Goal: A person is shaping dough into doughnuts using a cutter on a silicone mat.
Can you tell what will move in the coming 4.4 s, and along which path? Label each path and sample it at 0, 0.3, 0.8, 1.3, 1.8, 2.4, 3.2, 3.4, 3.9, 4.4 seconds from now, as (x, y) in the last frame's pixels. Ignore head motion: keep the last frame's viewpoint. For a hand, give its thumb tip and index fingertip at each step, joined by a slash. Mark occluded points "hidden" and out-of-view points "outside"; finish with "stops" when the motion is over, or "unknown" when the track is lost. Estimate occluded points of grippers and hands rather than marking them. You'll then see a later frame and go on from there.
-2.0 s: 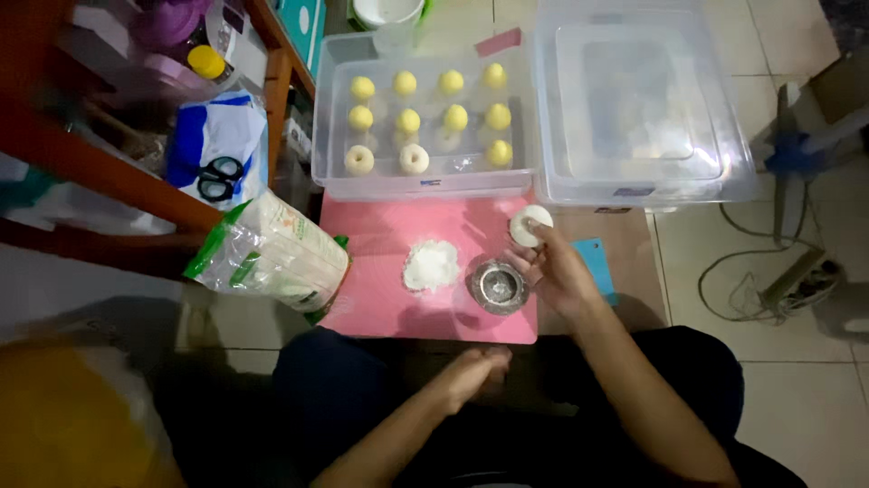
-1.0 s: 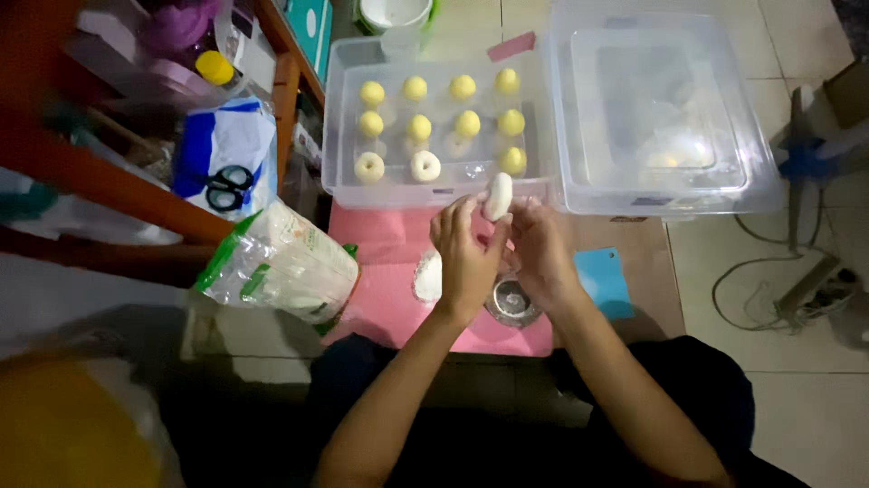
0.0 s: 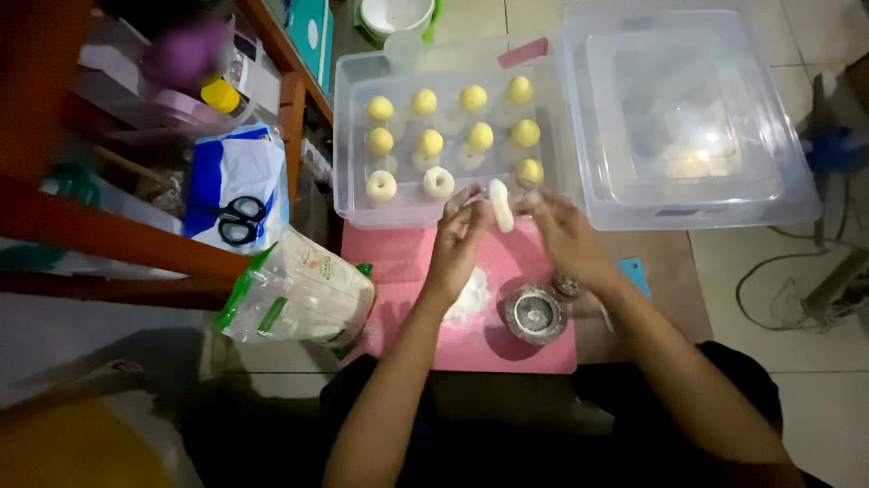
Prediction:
doughnut dough piece: (501, 205) (509, 220) (505, 229) (502, 236) (490, 239) (483, 243) (463, 188) stops
doughnut dough piece: (530, 172) (530, 172) (530, 172) (530, 172) (530, 172) (530, 172) (509, 179) (503, 181) (486, 186) (447, 277)
left hand: (493, 210)/(495, 211) (463, 198)/(480, 184) (475, 207)/(484, 192) (469, 203)/(489, 202) (465, 206)/(499, 228) (455, 208)/(467, 239) (410, 199)/(419, 218) (406, 194)/(413, 216) (384, 205)/(388, 186) (389, 190)/(402, 208)
right hand: (516, 199)/(500, 199) (527, 191)/(495, 217) (527, 197)/(493, 213) (516, 212)/(511, 228) (509, 214)/(500, 231) (497, 225)/(497, 215) (471, 174)/(472, 163) (504, 162)/(508, 155) (481, 196)/(474, 178) (450, 276)/(446, 255)

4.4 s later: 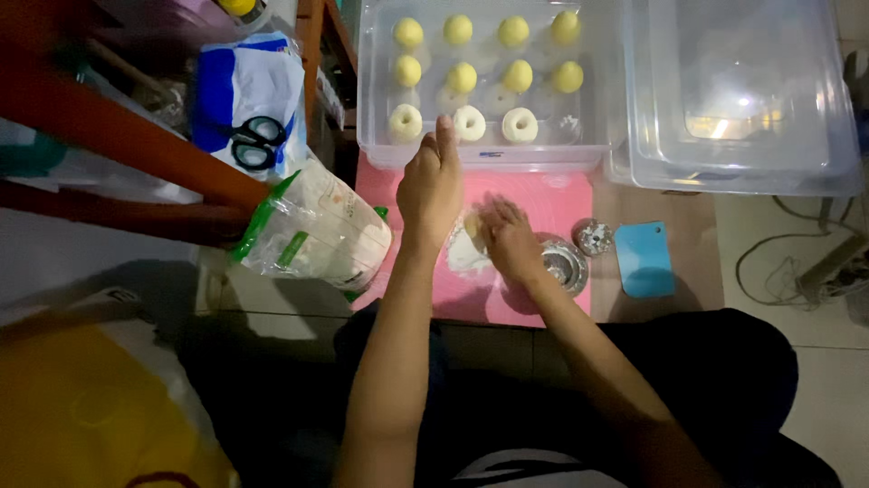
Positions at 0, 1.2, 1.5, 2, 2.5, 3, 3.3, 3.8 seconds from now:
doughnut dough piece: (474, 226) (465, 233) (473, 238) (492, 227) (480, 229) (484, 225) (475, 233) (487, 231)
left hand: (445, 118)/(446, 144) (462, 121)/(455, 149) (464, 123)/(457, 151) (467, 124)/(458, 149) (470, 123)/(464, 151) (476, 126)/(467, 153) (476, 126)/(465, 152) (489, 135)/(478, 159)
right hand: (477, 225)/(474, 203) (467, 243)/(466, 217) (483, 248)/(471, 229) (482, 227)/(488, 213) (480, 236)/(475, 218) (479, 231)/(485, 210) (481, 233)/(474, 224) (484, 241)/(484, 223)

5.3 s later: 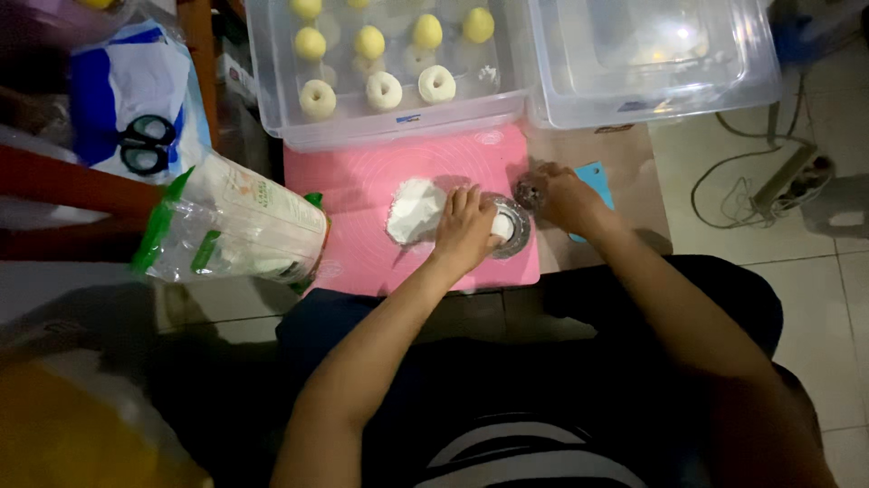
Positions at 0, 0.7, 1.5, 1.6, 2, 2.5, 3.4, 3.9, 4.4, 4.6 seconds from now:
small doughnut cutter press: (531, 191) (502, 218) (493, 222) (492, 223) (493, 222) (495, 225) (495, 222) (536, 182) stops
left hand: (498, 243)/(488, 206) (471, 234)/(472, 201) (465, 239)/(473, 201) (464, 238)/(472, 203) (462, 245)/(473, 202) (470, 240)/(482, 201) (468, 236)/(481, 200) (477, 252)/(480, 202) stops
right hand: (528, 209)/(519, 188) (504, 228)/(497, 197) (504, 235)/(497, 211) (506, 237)/(491, 215) (511, 241)/(499, 220) (500, 236)/(490, 219) (507, 240)/(489, 222) (542, 191)/(529, 168) (520, 231)/(515, 233) (518, 244)/(510, 246)

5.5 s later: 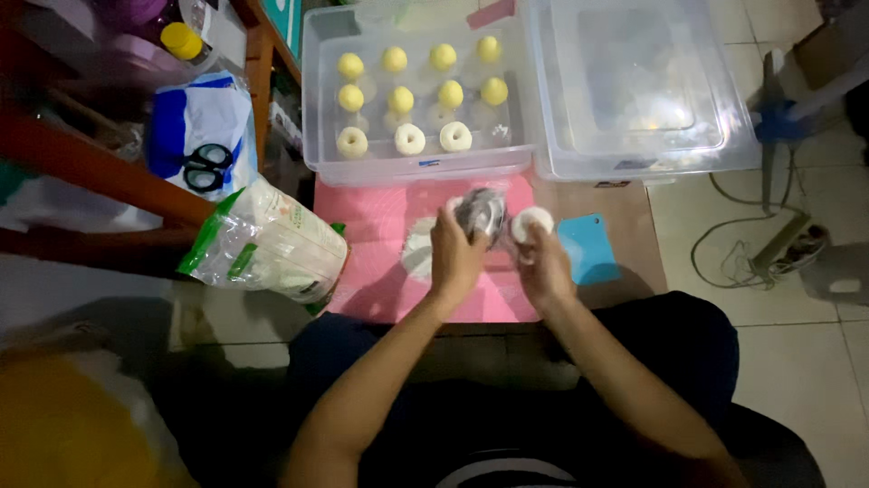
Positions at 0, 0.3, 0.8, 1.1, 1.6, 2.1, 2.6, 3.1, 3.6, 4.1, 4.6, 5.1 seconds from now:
doughnut dough piece: (532, 225) (534, 205) (507, 204) (495, 204) (460, 196) (436, 190) (440, 200) (445, 202) (444, 208) (439, 207) (446, 215) (451, 195)
round doughnut cutter mold: (481, 216) (511, 278) stops
left hand: (481, 237)/(463, 202) (508, 266)/(495, 262) (514, 228)/(497, 216) (507, 222)/(479, 209) (478, 207)/(454, 205) (380, 161)/(406, 150) (392, 169)/(413, 163) (408, 176)/(418, 176) (403, 173)/(423, 178) (403, 174)/(436, 204) (416, 175)/(462, 207) (393, 163)/(418, 189)
right hand: (523, 215)/(520, 224) (539, 202)/(525, 206) (538, 210)/(517, 219) (530, 208)/(506, 216) (483, 198)/(466, 188) (458, 143)/(429, 173) (463, 169)/(441, 213) (480, 180)/(453, 223) (489, 158)/(440, 214) (470, 189)/(469, 234) (468, 185)/(462, 194) (456, 180)/(455, 169)

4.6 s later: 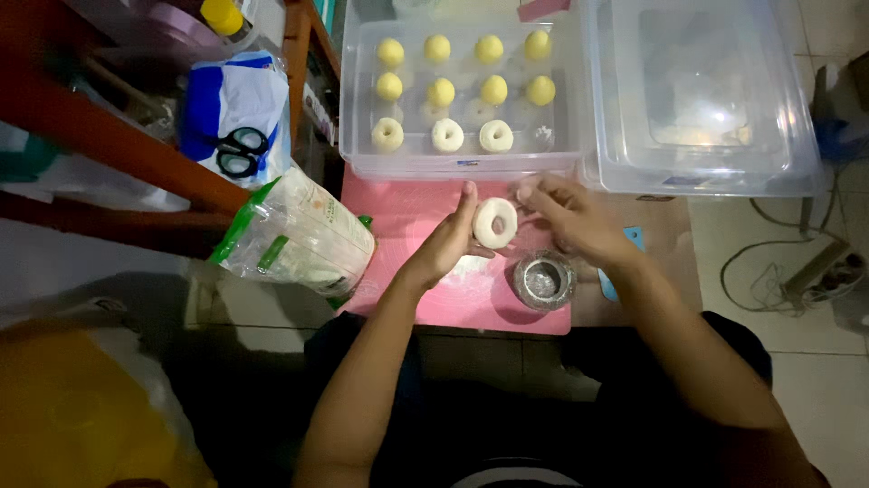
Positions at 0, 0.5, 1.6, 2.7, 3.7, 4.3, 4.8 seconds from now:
doughnut dough piece: (496, 222) (501, 200) (543, 137) stops
doughnut dough piece: (540, 89) (540, 89) (540, 92) (441, 253) (453, 245) (446, 248) (446, 252)
left hand: (471, 179)/(510, 213) (448, 165)/(464, 190) (424, 161)/(428, 171) (408, 135)/(402, 157) (415, 139)/(411, 161) (422, 143)/(419, 163) (426, 142)/(421, 166)
right hand: (521, 192)/(514, 201) (509, 185)/(508, 173) (536, 94)/(537, 77) (440, 255)/(439, 248) (459, 254)/(450, 238) (452, 251)/(446, 233) (459, 259)/(450, 254)

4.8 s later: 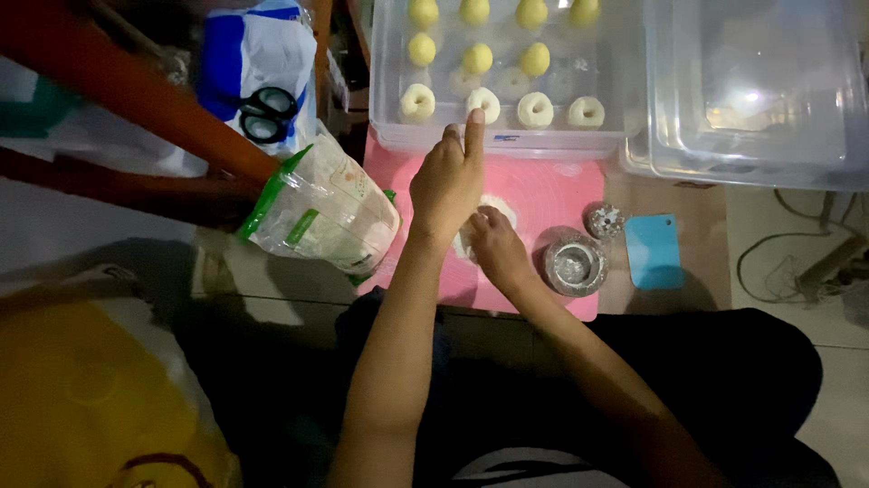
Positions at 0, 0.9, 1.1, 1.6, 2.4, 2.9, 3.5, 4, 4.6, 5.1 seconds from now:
doughnut dough piece: (470, 230) (474, 223) (490, 222) (569, 263) (572, 270) (569, 267) (577, 265) (577, 265) hidden hidden
small doughnut cutter press: (604, 220) (604, 220) (604, 220) (604, 220) (604, 220) (604, 220) (600, 221) (613, 215) (571, 259) (572, 257)
left hand: (482, 113)/(464, 139) (482, 116)/(464, 140) (504, 123)/(484, 148) (551, 222)/(538, 223) (552, 257)/(547, 243) (552, 257)/(551, 240) (570, 279)/(574, 250) (566, 277)/(573, 236) (537, 276)/(553, 234) (537, 266)/(553, 234)
right hand: (483, 239)/(475, 233) (472, 219)/(477, 214) (481, 225)/(486, 213) (570, 276)/(577, 270) (579, 271)/(576, 258) (574, 271)/(568, 250) (599, 237)/(589, 219) (597, 240)/(606, 202) (581, 277)/(571, 250) (581, 277)/(573, 250)

